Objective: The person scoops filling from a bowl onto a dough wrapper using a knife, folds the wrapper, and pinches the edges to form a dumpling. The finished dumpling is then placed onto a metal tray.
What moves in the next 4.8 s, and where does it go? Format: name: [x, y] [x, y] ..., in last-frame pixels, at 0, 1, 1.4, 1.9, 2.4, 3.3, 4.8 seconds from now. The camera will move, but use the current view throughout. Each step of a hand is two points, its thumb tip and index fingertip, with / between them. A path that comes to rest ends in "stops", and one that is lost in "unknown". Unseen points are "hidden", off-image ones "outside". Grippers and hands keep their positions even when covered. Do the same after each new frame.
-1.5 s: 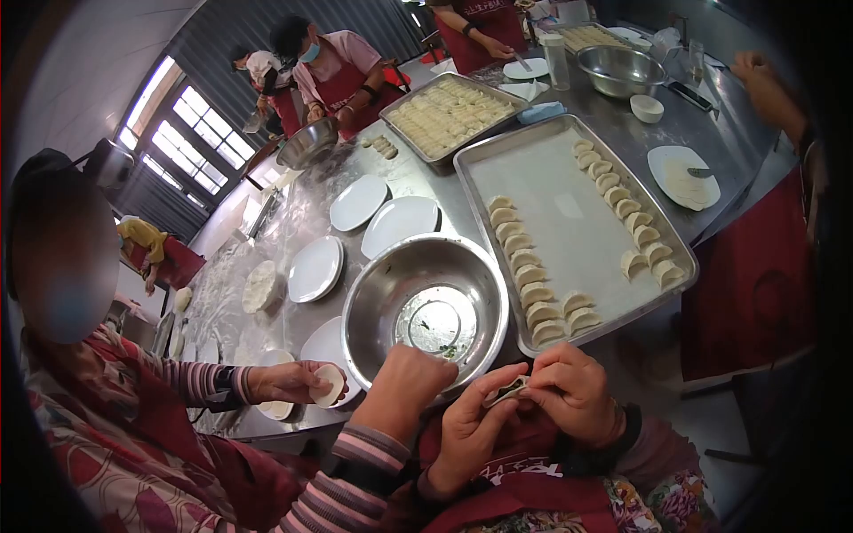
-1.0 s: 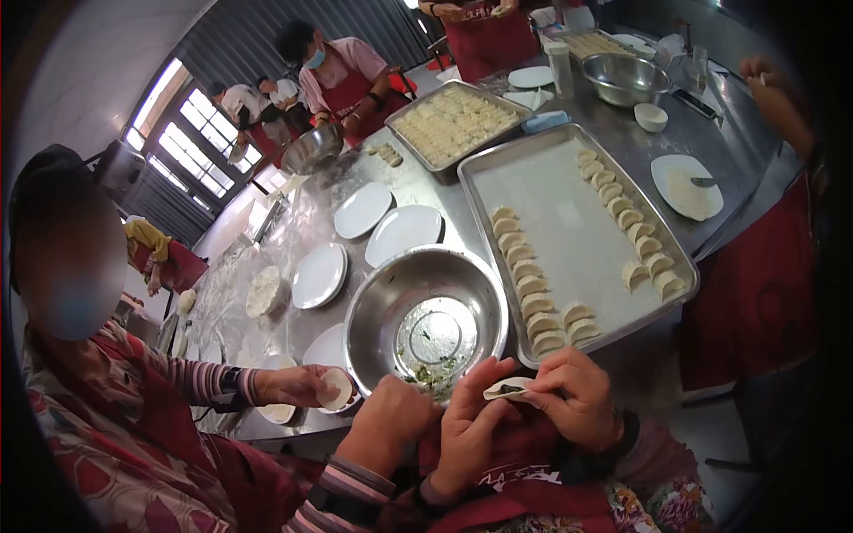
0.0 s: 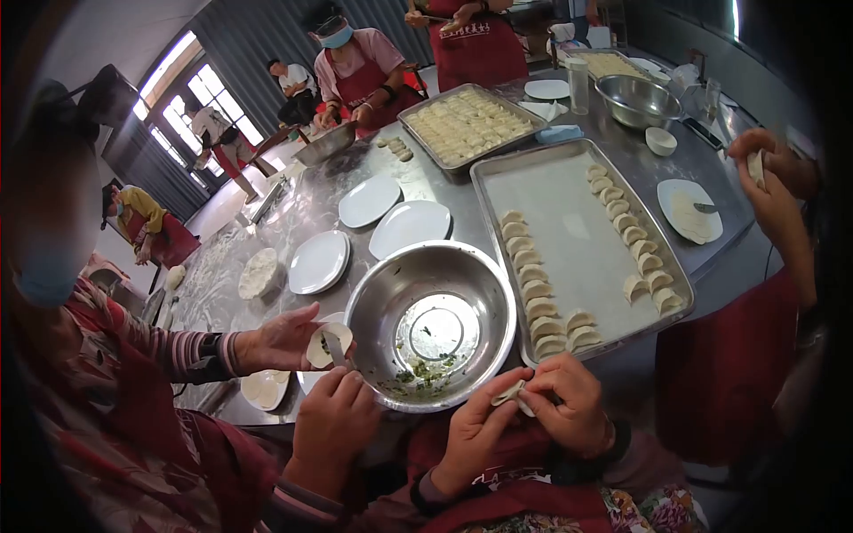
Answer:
folded dumpling: [514, 396] [497, 403] [493, 403] [505, 402] [501, 404] [513, 401] [504, 376]
left hand: [511, 403]/[513, 369] [496, 410]/[499, 377] [488, 404]/[488, 368] [506, 412]/[503, 373] [499, 414]/[496, 372] [507, 412]/[493, 363] [493, 400]/[496, 358]
right hand: [524, 393]/[533, 385] [499, 397]/[505, 387] [498, 400]/[504, 390] [503, 397]/[511, 385] [501, 393]/[506, 383] [503, 406]/[493, 394] [507, 370]/[500, 355]

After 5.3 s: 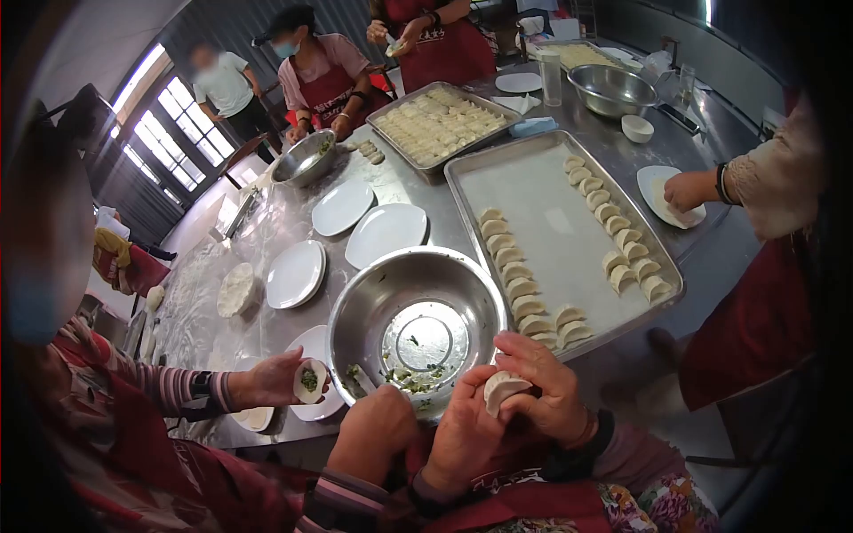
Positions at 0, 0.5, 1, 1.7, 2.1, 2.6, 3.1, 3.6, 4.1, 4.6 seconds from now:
folded dumpling: [504, 390] [502, 401] [495, 409] [492, 408] [490, 408] [504, 404] [569, 285] [559, 294] stops
flat metal knife: [364, 382] [364, 382] [364, 382] [364, 382] [364, 382] [364, 382] [364, 382] [364, 382] [364, 382] [338, 413]
left hand: [464, 405]/[496, 371] [450, 391]/[503, 372] [460, 392]/[510, 383] [458, 390]/[501, 383] [450, 389]/[502, 381] [444, 390]/[499, 359] [418, 447]/[441, 417] [409, 455]/[422, 429] [355, 454]/[361, 438] [355, 441]/[351, 420]
right hand: [510, 384]/[500, 366] [509, 405]/[497, 391] [501, 416]/[489, 410] [480, 426]/[474, 421] [491, 411]/[479, 399] [505, 413]/[489, 384] [566, 283]/[567, 277] [560, 291]/[556, 282] [564, 283]/[555, 264] [372, 420]/[369, 408]

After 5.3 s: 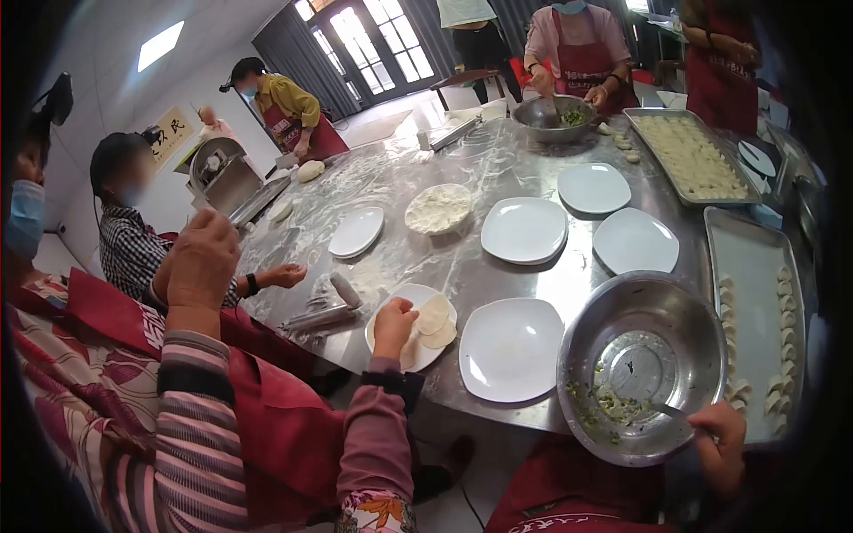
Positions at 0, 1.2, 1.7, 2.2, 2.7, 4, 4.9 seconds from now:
flat metal knife: [670, 412] [676, 410] [681, 407] [676, 426] [680, 428] [680, 290] [632, 340]
round dough wrapper: [407, 338] [393, 328] [378, 331] [363, 329] [562, 382] [544, 442] [538, 439]
left hand: [416, 312]/[410, 305] [374, 323]/[370, 319] [351, 328]/[350, 328] [347, 322]/[342, 320] [503, 368]/[510, 351] [504, 432]/[526, 419] [507, 434]/[526, 425]
right hand: [694, 437]/[694, 430] [705, 426]/[702, 423] [707, 432]/[707, 419] [695, 441]/[697, 428] [698, 447]/[700, 437] [702, 288]/[694, 281] [663, 322]/[657, 315]

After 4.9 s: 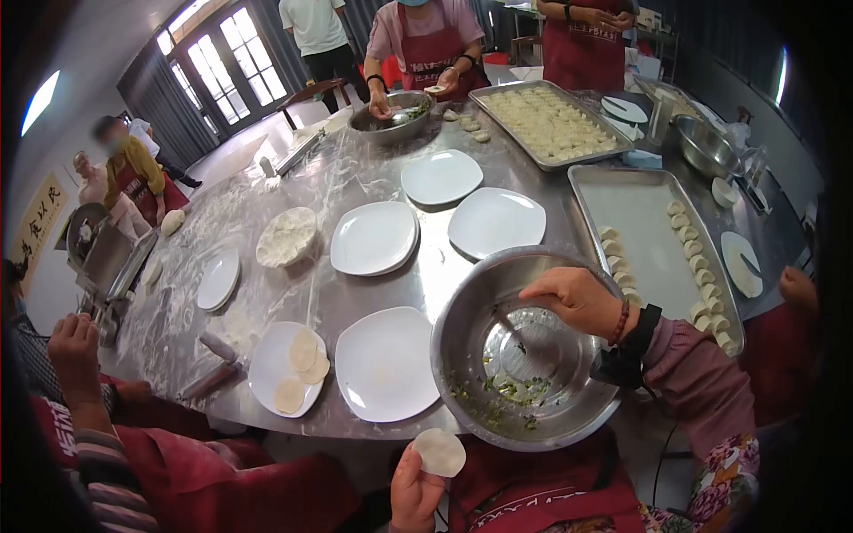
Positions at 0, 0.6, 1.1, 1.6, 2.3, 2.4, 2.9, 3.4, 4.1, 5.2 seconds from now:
flat metal knife: [508, 326] [529, 376] [519, 384] hidden hidden hidden hidden hidden hidden [546, 427]
right hand: [538, 300]/[527, 295] [544, 380]/[537, 373] [539, 396]/[528, 392] [479, 353]/[472, 349] [430, 375]/[425, 377] [429, 391]/[425, 389] [504, 457]/[508, 448] [461, 420]/[463, 416] [559, 417]/[550, 414] [576, 432]/[560, 427]

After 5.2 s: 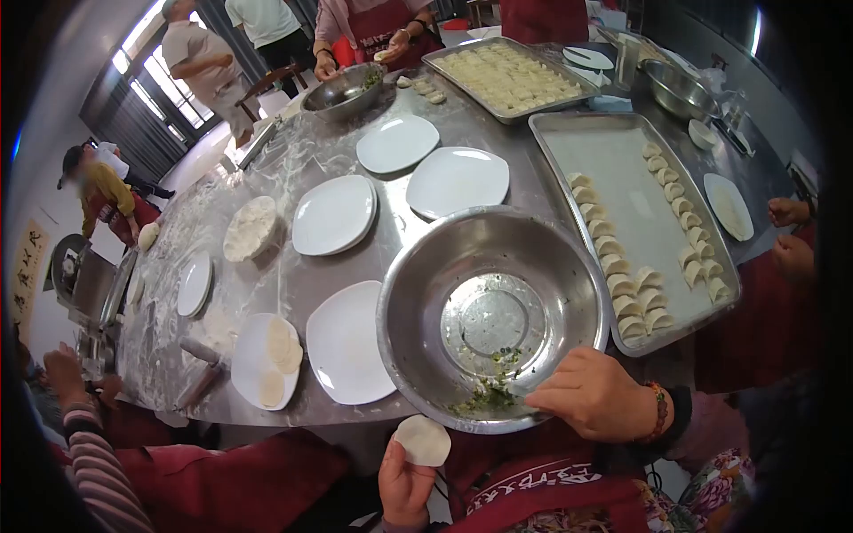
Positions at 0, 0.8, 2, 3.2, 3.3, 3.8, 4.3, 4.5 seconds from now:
flat metal knife: [520, 398] [535, 397] [522, 398] [506, 422] [507, 425] [502, 443] [502, 459] [507, 465]
round dough wrapper: [422, 441] [424, 443] [442, 438] [451, 440] [452, 441] [455, 445] [447, 457] [412, 464]
left hand: [393, 441]/[412, 422] [395, 444]/[415, 423] [409, 444]/[434, 413] [392, 432]/[442, 408] [393, 432]/[444, 409] [395, 440]/[446, 414] [382, 458]/[441, 430] [349, 474]/[403, 440]
right hand: [556, 402]/[535, 397] [561, 387]/[552, 375] [562, 416]/[555, 403] [554, 447]/[543, 433] [557, 449]/[547, 437] [559, 462]/[540, 454] [556, 469]/[536, 468] [574, 469]/[557, 468]

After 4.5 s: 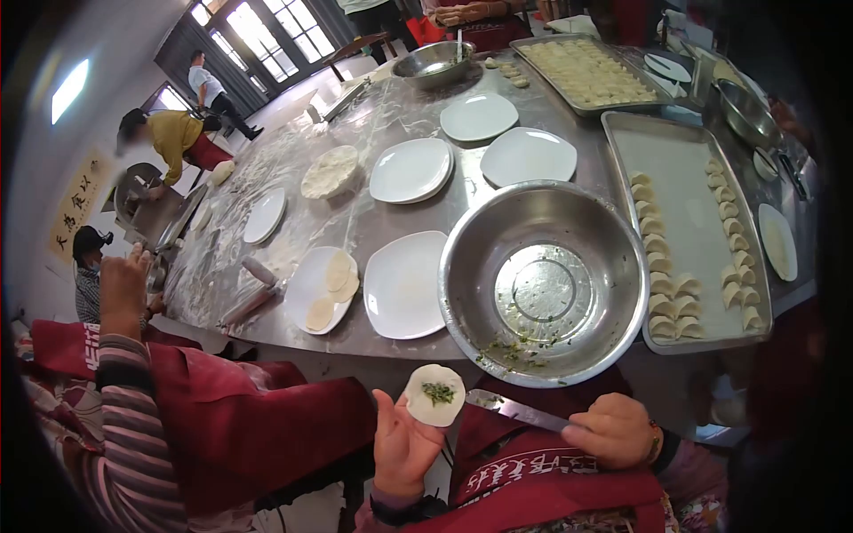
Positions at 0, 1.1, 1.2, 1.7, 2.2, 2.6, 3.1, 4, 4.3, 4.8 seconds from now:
flat metal knife: [520, 412] [541, 324] [555, 317] [574, 339] [555, 361] [546, 374] [513, 402] [565, 390] [607, 366] [601, 383]
round dough wrapper: [435, 396] [473, 382] [475, 383] [487, 386] [489, 388] [490, 389] [477, 399] [416, 375] [452, 392] [534, 413]
left hand: [375, 390]/[433, 372] [430, 368]/[471, 358] unknown
right hand: [579, 436]/[564, 426] [579, 331]/[574, 324] [594, 334]/[588, 327] [608, 345]/[601, 339] [592, 375]/[583, 366] [590, 399]/[579, 383] [574, 427]/[554, 408] [626, 416]/[608, 404] [664, 366]/[652, 358] [652, 395]/[642, 387]

